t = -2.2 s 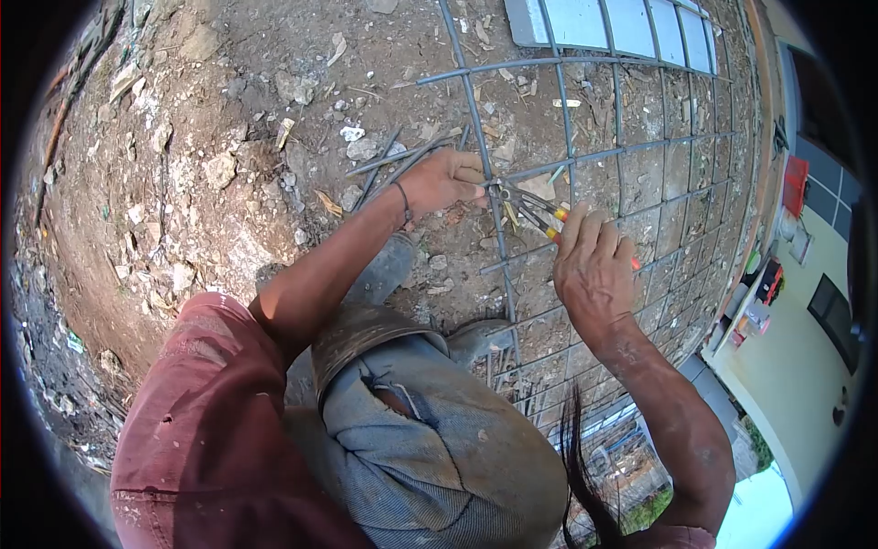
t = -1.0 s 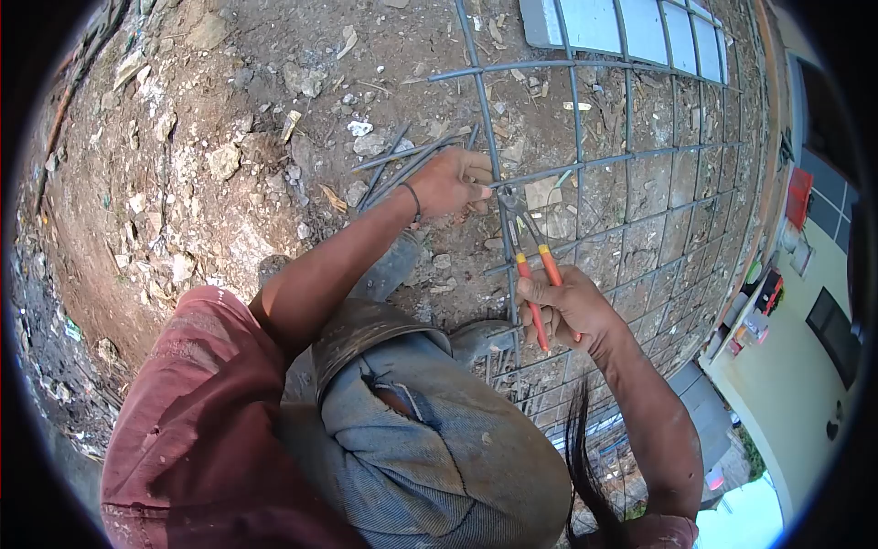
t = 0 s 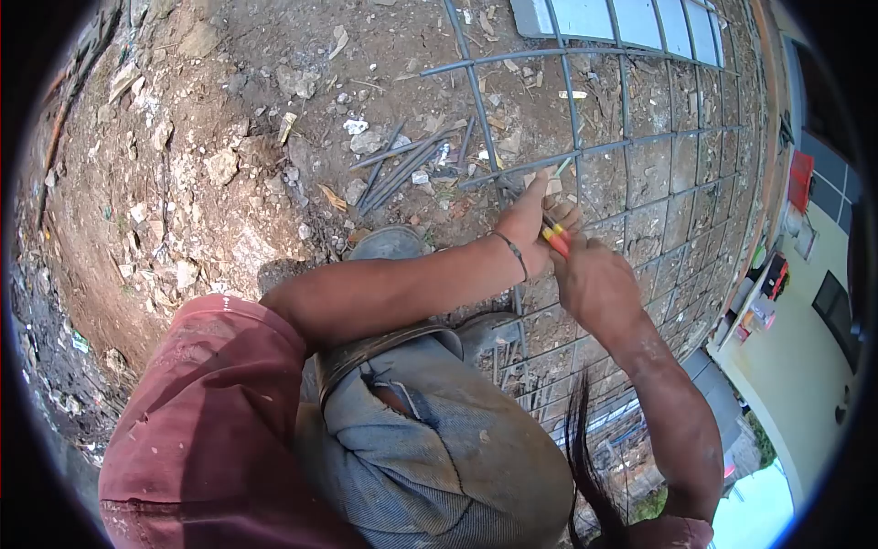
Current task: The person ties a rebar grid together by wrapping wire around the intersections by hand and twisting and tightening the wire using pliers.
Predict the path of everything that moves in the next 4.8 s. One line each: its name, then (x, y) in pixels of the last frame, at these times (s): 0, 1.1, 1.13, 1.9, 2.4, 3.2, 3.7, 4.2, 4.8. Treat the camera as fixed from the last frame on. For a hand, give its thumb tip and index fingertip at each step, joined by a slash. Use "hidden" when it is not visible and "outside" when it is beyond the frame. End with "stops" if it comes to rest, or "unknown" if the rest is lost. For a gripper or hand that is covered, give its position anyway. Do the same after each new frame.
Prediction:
pliers with red and yellow handles: (550, 232) (558, 228) (558, 230) (541, 344) (646, 454) (540, 418) (540, 407) stops
thin dark tie wire: hidden hidden hidden hidden hidden hidden (582, 387) (571, 378) (559, 392)
left hand: (541, 177)/(552, 197) (558, 186)/(563, 208) (559, 186)/(563, 209) (504, 222)/(520, 198) (690, 441)/(662, 447) (586, 410)/(575, 407) (614, 357)/(611, 365) (586, 358)/(594, 339) (564, 354)/(566, 344)
right hand: (561, 252)/(580, 242) (573, 248)/(586, 237) (572, 248)/(584, 240) (536, 385)/(518, 389) (641, 503)/(645, 460) (533, 419)/(539, 428) (566, 406)/(567, 397) (566, 399)/(553, 400) (560, 425)/(560, 422)

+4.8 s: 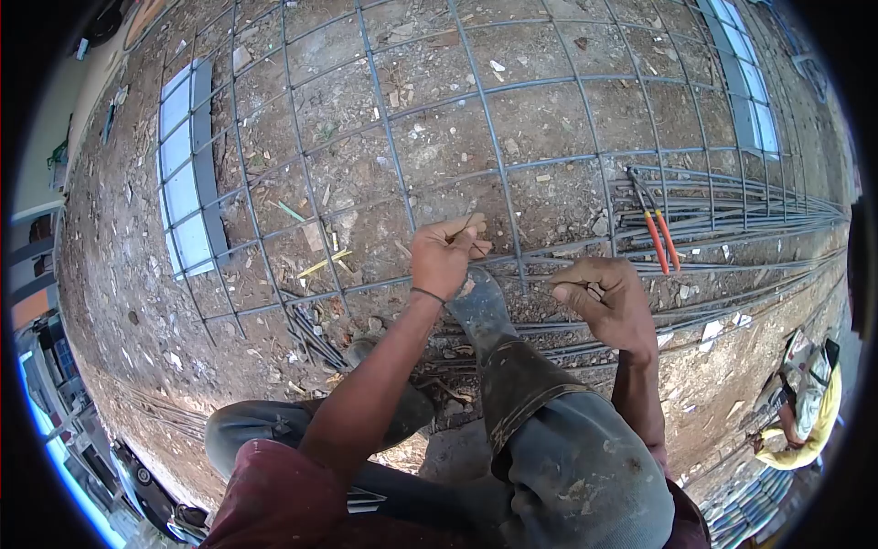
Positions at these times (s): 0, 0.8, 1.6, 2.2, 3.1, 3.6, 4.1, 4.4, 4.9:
thin dark tie wire: (519, 255) (521, 223) (526, 192) (507, 174) (501, 178) (512, 173) (503, 157) (503, 175) (498, 172)
left hand: (472, 226)/(474, 211) (492, 184)/(494, 178) (491, 177)/(495, 171) (489, 167)/(500, 170) (490, 157)/(498, 168) (490, 159)/(498, 162) (494, 159)/(502, 156) (497, 172)/(498, 168) (487, 175)/(492, 176)
right hand: (561, 286)/(559, 282) (549, 268)/(527, 245) (552, 207)/(544, 195) (512, 159)/(513, 161) (506, 168)/(498, 169) (527, 174)/(522, 163) (507, 155)/(509, 152) (509, 167)/(514, 166) (507, 179)/(513, 174)

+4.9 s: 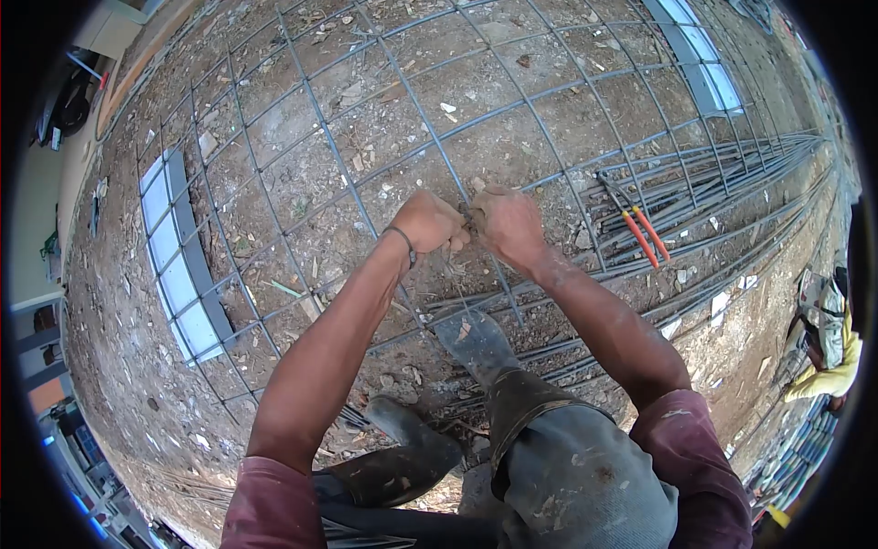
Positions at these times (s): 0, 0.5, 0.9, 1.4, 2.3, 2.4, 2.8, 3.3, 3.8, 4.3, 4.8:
pliers with red and yellow handles: (631, 213) (631, 213) (631, 213) (636, 207) (646, 196) (643, 184) (531, 199) (510, 198) (511, 208) (495, 236) (499, 237)
thin dark tie wire: (466, 217) (468, 216) (470, 216) (472, 215) (491, 229) (490, 225) (491, 214) (493, 211) (482, 218) (464, 197) (444, 177)
left hand: (456, 224)/(462, 222) (499, 151)/(498, 149) (471, 93)/(444, 76) (387, 318)/(394, 298) (502, 227)/(511, 225) (504, 225)/(509, 216) (527, 231)/(486, 216) (534, 231)/(489, 214) (530, 241)/(481, 226) (421, 287)/(402, 254) (452, 230)/(487, 227)
right hand: (477, 221)/(482, 214) (470, 235)/(461, 217) (445, 226)/(432, 207) (477, 195)/(482, 198) (652, 212)/(663, 211) (645, 204)/(655, 197) (563, 193)/(543, 179) (541, 190)/(530, 170) (535, 219)/(553, 208) (529, 270)/(544, 266) (521, 257)/(541, 259)

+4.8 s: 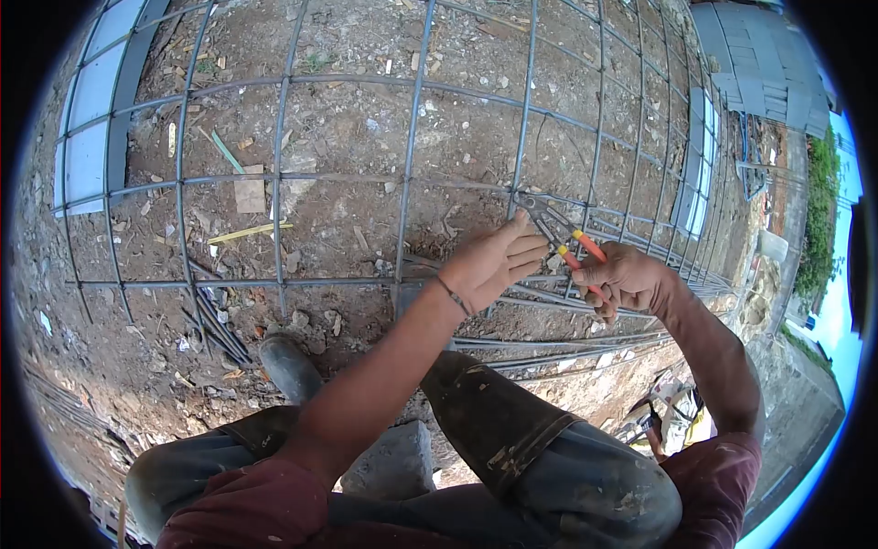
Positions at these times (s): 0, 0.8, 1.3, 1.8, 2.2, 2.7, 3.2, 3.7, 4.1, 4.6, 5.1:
pliers with red and yellow handles: (569, 243) (578, 219) (575, 211) (579, 218) (578, 212) (584, 210) (578, 224) (578, 223) (574, 234) (579, 231) (577, 239)
thin dark tie wire: (535, 151) (573, 148) (585, 173) hidden hidden hidden hidden (561, 170) hidden hidden hidden
left hand: (515, 205)/(535, 219) (553, 173)/(564, 181) (560, 167)/(572, 194) (560, 172)/(569, 195) (554, 162)/(568, 188) (565, 171)/(576, 190) (560, 187)/(571, 200) (611, 277)/(600, 231) (537, 196)/(559, 200) (561, 189)/(573, 199) (562, 194)/(572, 206)
right hand: (575, 270)/(582, 279) (602, 235)/(614, 216) (608, 232)/(611, 207) (601, 240)/(620, 240) (612, 219)/(613, 199) (622, 234)/(627, 207) (596, 262)/(610, 271) (598, 260)/(604, 252) (593, 282)/(605, 280) (589, 229)/(602, 250) (587, 255)/(593, 270)

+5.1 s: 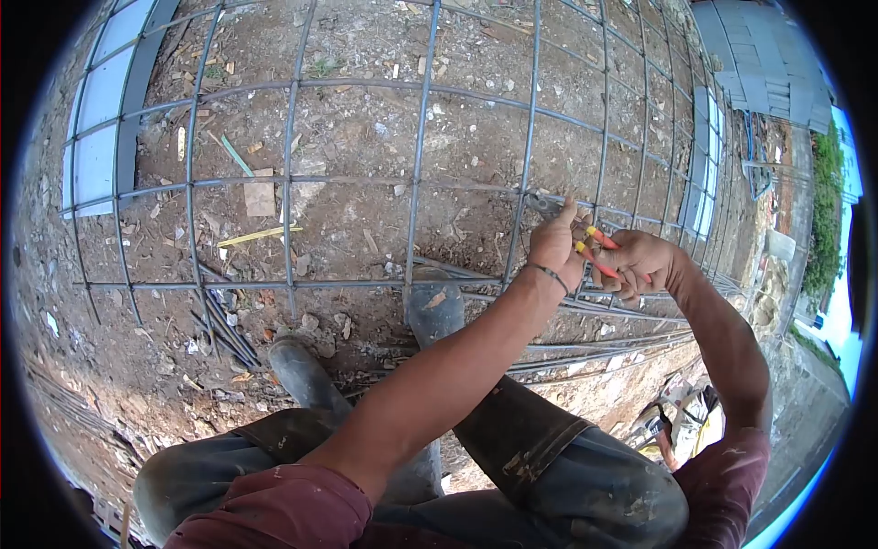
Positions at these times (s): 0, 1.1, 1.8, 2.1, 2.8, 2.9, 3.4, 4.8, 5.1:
pliers with red and yellow handles: (586, 239) (588, 226) (588, 241) (569, 254) (566, 251) (566, 252) (568, 250) (554, 306) (529, 279)
left hand: (570, 195)/(580, 206) (568, 189)/(579, 200) (557, 188)/(569, 201) (675, 264)/(617, 221) (648, 335)/(659, 315) (648, 335)/(660, 315) (646, 322)/(655, 302) (496, 240)/(504, 231) (544, 275)/(542, 266)
right hand: (595, 255)/(602, 270) (595, 247)/(625, 258) (600, 274)/(604, 261) (601, 252)/(584, 265) (577, 274)/(579, 293) (578, 270)/(578, 291) (566, 286)/(569, 281) (557, 345)/(544, 346) (539, 320)/(535, 308)

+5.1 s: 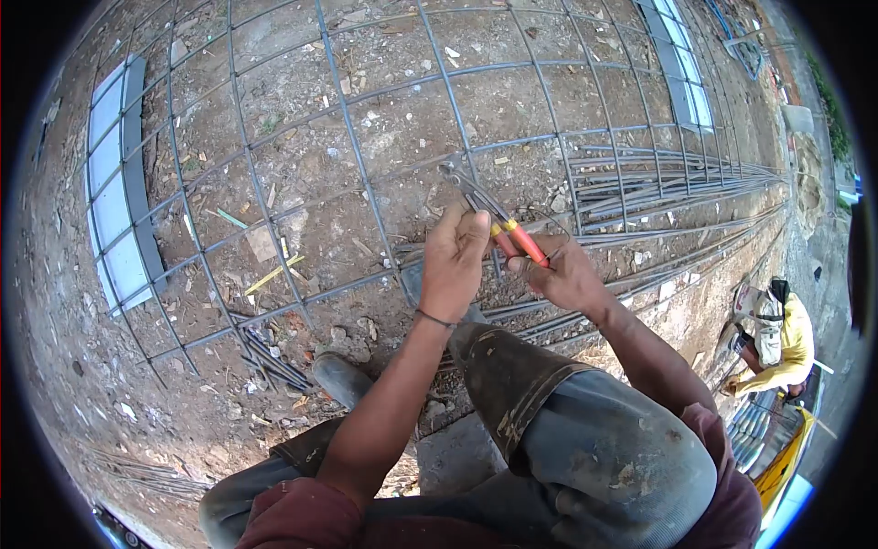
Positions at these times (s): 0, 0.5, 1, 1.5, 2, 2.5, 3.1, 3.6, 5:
pliers with red and yellow handles: (502, 226) (397, 304) (449, 217) stops
thin dark tie wire: hidden (238, 232) (365, 335) (385, 314) (384, 316) (399, 311) (413, 300) (434, 290) (383, 303)
left hand: (486, 213)/(491, 207) (222, 225)/(242, 212) (363, 337)/(375, 327) (386, 320)/(410, 335) (394, 318)/(401, 329) (404, 321)/(419, 338) (404, 323)/(432, 328) (417, 327)/(423, 312) (382, 320)/(392, 296)
right hand: (511, 260)/(509, 250) (447, 339)/(418, 322) (479, 254)/(483, 208) (390, 285)/(376, 289) (387, 293)/(387, 296) (404, 285)/(403, 287) (428, 245)/(417, 239) (441, 226)/(435, 228) (377, 267)/(373, 265)

